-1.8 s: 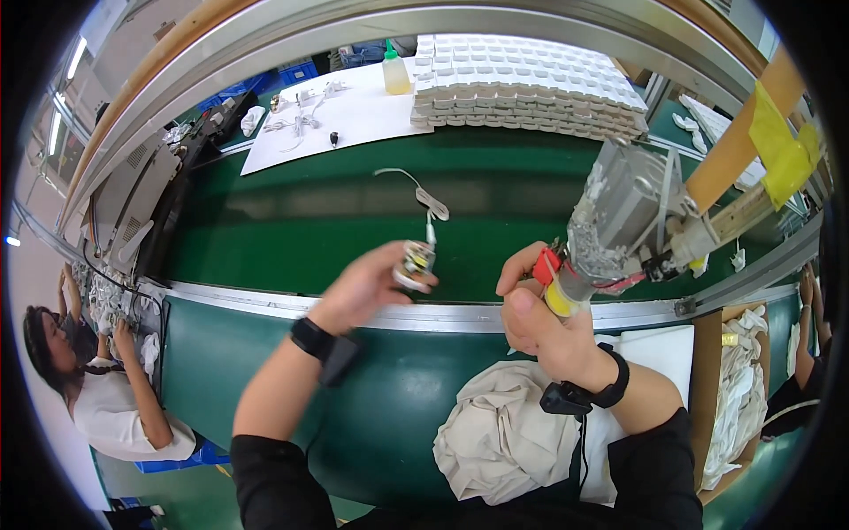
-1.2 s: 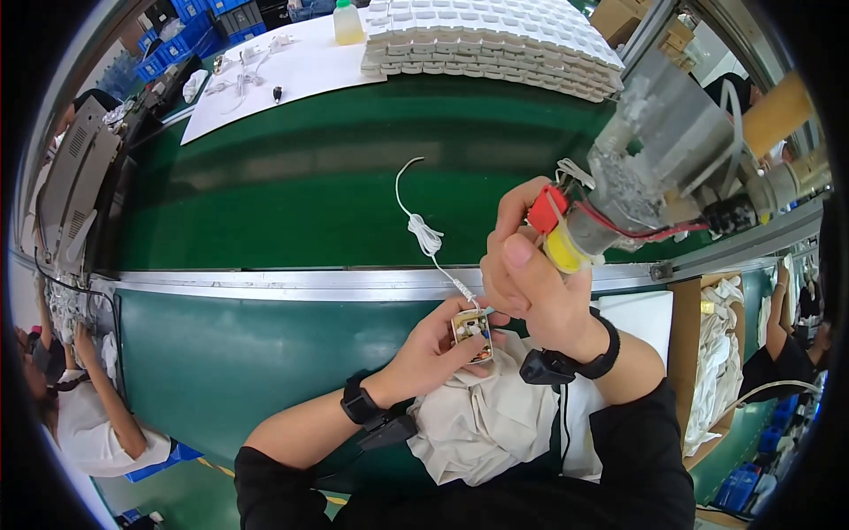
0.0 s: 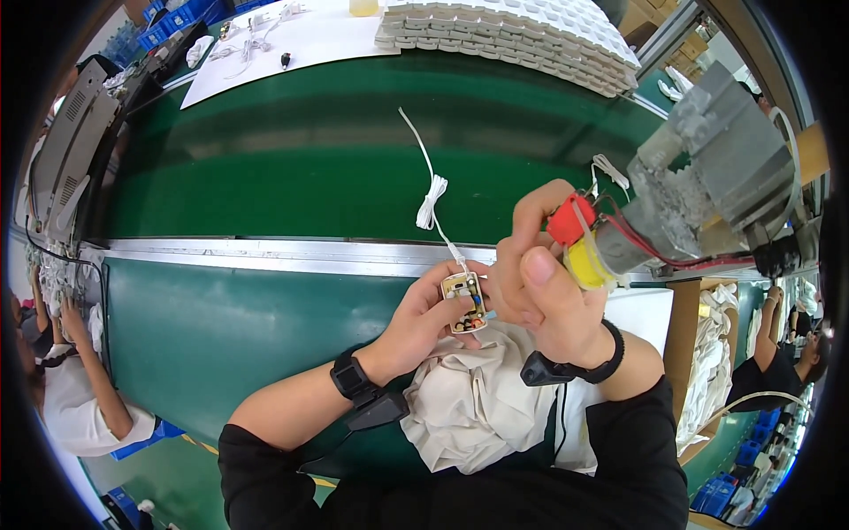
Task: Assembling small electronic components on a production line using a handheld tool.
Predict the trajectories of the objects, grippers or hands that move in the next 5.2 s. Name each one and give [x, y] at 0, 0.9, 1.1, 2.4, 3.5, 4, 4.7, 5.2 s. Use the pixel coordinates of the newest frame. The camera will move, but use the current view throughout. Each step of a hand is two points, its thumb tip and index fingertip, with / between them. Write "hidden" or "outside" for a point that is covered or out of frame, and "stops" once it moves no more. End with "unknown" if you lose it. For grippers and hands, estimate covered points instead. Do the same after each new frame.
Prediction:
glue dispenser gun with red switch and yellow band: [629, 240] [626, 252] [607, 276] hidden hidden hidden [611, 310] [605, 312]
white power adapter with open circuit board and cord: [464, 302] [480, 309] [494, 260] [566, 269] stops
left hand: [466, 301]/[484, 272] [479, 303]/[500, 278] [512, 269]/[519, 236] [463, 327]/[473, 319] unknown
right hand: [533, 258]/[524, 235] [529, 276]/[513, 239] [532, 293]/[514, 262] unknown

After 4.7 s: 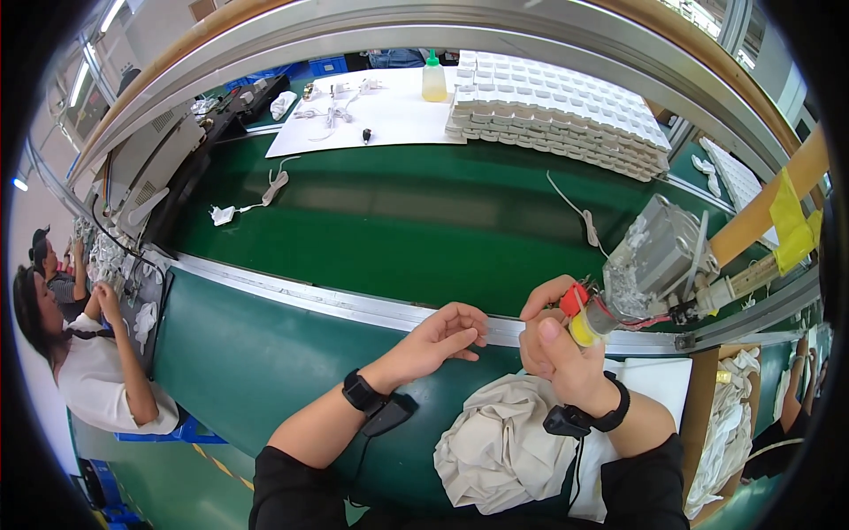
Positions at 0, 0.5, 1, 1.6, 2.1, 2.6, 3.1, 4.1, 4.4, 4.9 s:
glue dispenser gun with red switch and yellow band: [610, 309] [605, 311] [600, 314] [584, 300] [595, 290] [611, 271] [606, 284] [606, 297] [607, 297] [597, 315]
white power adapter with open circuit board and cord: [223, 215] [223, 215] [244, 241] [436, 210] [490, 315] [515, 372] [509, 370] [489, 355] stops
left hand: [470, 327]/[480, 316] [260, 229]/[259, 205] [244, 249]/[244, 232] [409, 189]/[442, 193] [473, 298]/[491, 297] [519, 382]/[529, 354] [517, 382]/[527, 354] [501, 360]/[514, 334] [501, 359]/[515, 332] [498, 360]/[524, 334]

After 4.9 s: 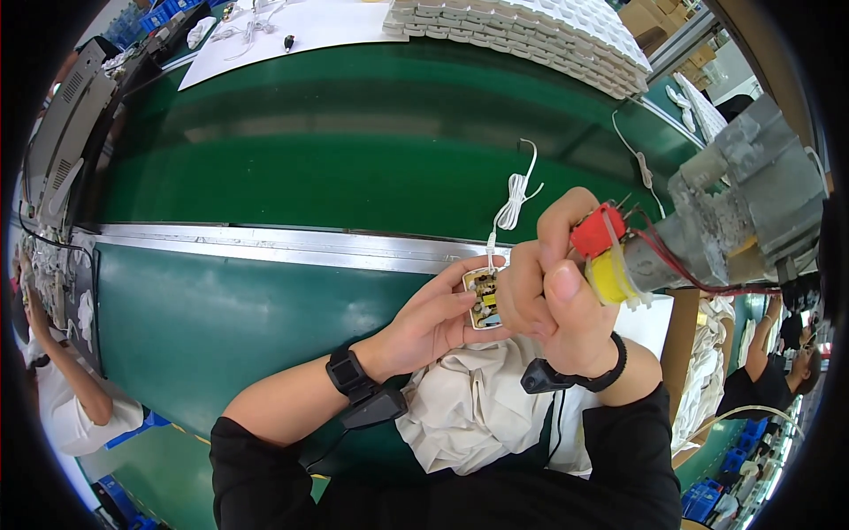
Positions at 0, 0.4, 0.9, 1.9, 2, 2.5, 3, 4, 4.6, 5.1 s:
glue dispenser gun with red switch and yellow band: [653, 258] [664, 248] [658, 240] [659, 233] [659, 233] [649, 237] [642, 232] [673, 201] [658, 215] [664, 235]
white power adapter with open circuit board and cord: [484, 298] [501, 276] [533, 184] [541, 189] stops
white power adapter with open circuit board and cord: hidden hidden [59, 220] [129, 189] [136, 179] [174, 156] [193, 157] [516, 307] [511, 305] [500, 291]
left hand: [473, 293]/[502, 262] [487, 266]/[506, 239] [534, 221]/[544, 175] [130, 194]/[127, 207] [139, 187]/[136, 198] [172, 156]/[169, 169] [213, 158]/[198, 143] [497, 304]/[507, 272] [497, 320]/[510, 281] [483, 301]/[496, 264]
right hand: [562, 273]/[548, 244] [576, 257]/[545, 219] [576, 257]/[535, 226] [578, 244]/[543, 225] [576, 244]/[543, 225] [563, 246]/[537, 230] [564, 240]/[534, 229] [597, 195]/[567, 184] [580, 214]/[565, 205] [585, 239]/[564, 218]

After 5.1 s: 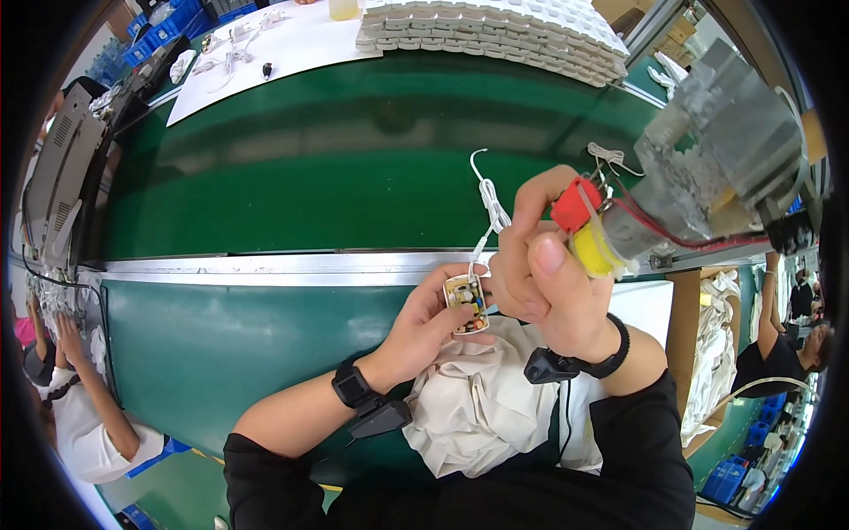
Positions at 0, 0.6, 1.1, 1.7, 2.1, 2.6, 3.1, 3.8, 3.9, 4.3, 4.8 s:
glue dispenser gun with red switch and yellow band: [633, 228] [628, 236] [629, 240] [623, 251] [625, 247] [620, 245] [613, 238] [602, 245] [601, 246] [618, 223] [623, 205]
white power adapter with open circuit board and cord: [466, 303] [457, 300] [461, 298] [462, 308] [466, 211] [457, 212] stops
white power adapter with open circuit board and cord: hidden hidden [123, 227] [123, 227] [123, 227] [123, 227] [136, 225] [163, 226] [175, 196] [402, 244] [481, 322]
left hand: [472, 310]/[483, 272] [463, 305]/[477, 264] [461, 302]/[480, 262] [464, 307]/[490, 267] [497, 219]/[511, 185] [295, 153]/[285, 129] [142, 232]/[133, 226] [180, 222]/[179, 214] [195, 184]/[199, 177] [411, 218]/[418, 208] [482, 325]/[494, 289]
right hand: [543, 244]/[528, 222] [529, 257]/[528, 237] [521, 255]/[514, 233] [521, 257]/[506, 232] [527, 274]/[498, 236] [515, 265]/[496, 241] [514, 258]/[495, 237] [501, 274]/[484, 250] [498, 273]/[483, 248] [528, 240]/[506, 223] [534, 216]/[523, 205]

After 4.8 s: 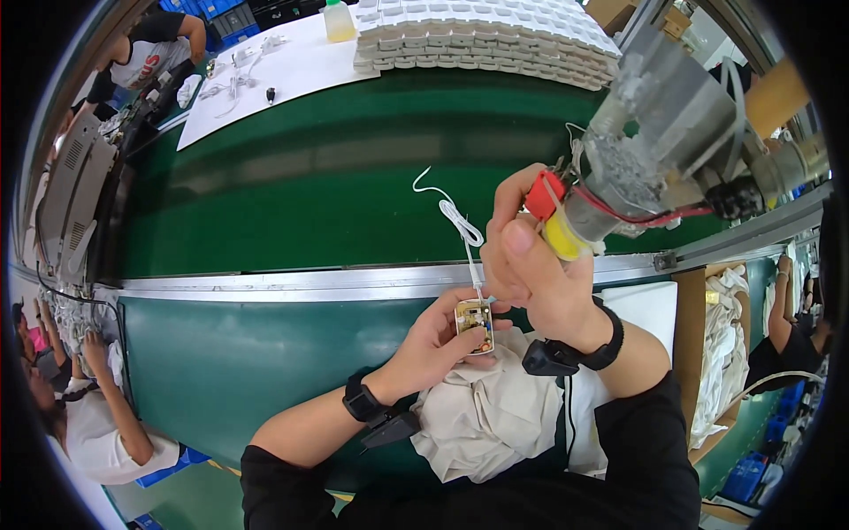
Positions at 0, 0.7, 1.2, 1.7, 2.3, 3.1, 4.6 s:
glue dispenser gun with red switch and yellow band: [597, 209] [600, 216] [598, 242] [596, 253] [599, 247] [598, 235] [600, 277]
white power adapter with open circuit board and cord: [475, 326] [475, 325] [456, 309] [467, 312] [468, 310] [674, 226] [674, 226]
left hand: [482, 330]/[493, 295] [484, 331]/[494, 296] [461, 309]/[472, 276] [459, 306]/[481, 276] [460, 305]/[483, 273] [232, 190]/[228, 167] [86, 395]/[59, 362]
right hand: [510, 227]/[505, 216] [511, 236]/[503, 221] [509, 255]/[501, 242] [509, 265]/[495, 247] [515, 257]/[498, 240] [513, 261]/[484, 240] [495, 293]/[482, 263]

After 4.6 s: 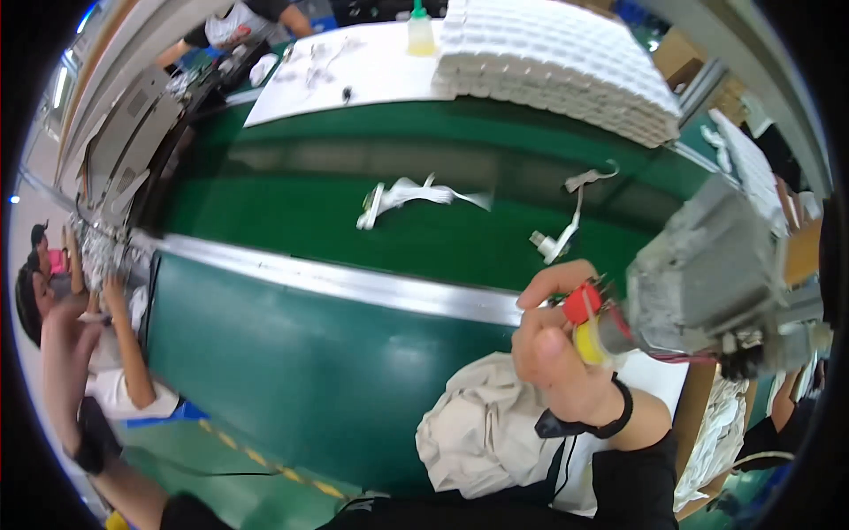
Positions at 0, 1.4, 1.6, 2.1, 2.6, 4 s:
glue dispenser gun with red switch and yellow band: [624, 329] hidden [603, 285] [617, 283] [638, 263] [615, 307]
white power adapter with open circuit board and cord: [373, 205] [373, 205] [480, 241] [469, 252] [493, 354] [477, 337]
left hand: [113, 328]/[95, 291] [458, 183]/[461, 172] [473, 218]/[467, 201] [476, 242]/[477, 243] [502, 356]/[517, 327] [490, 346]/[507, 313]

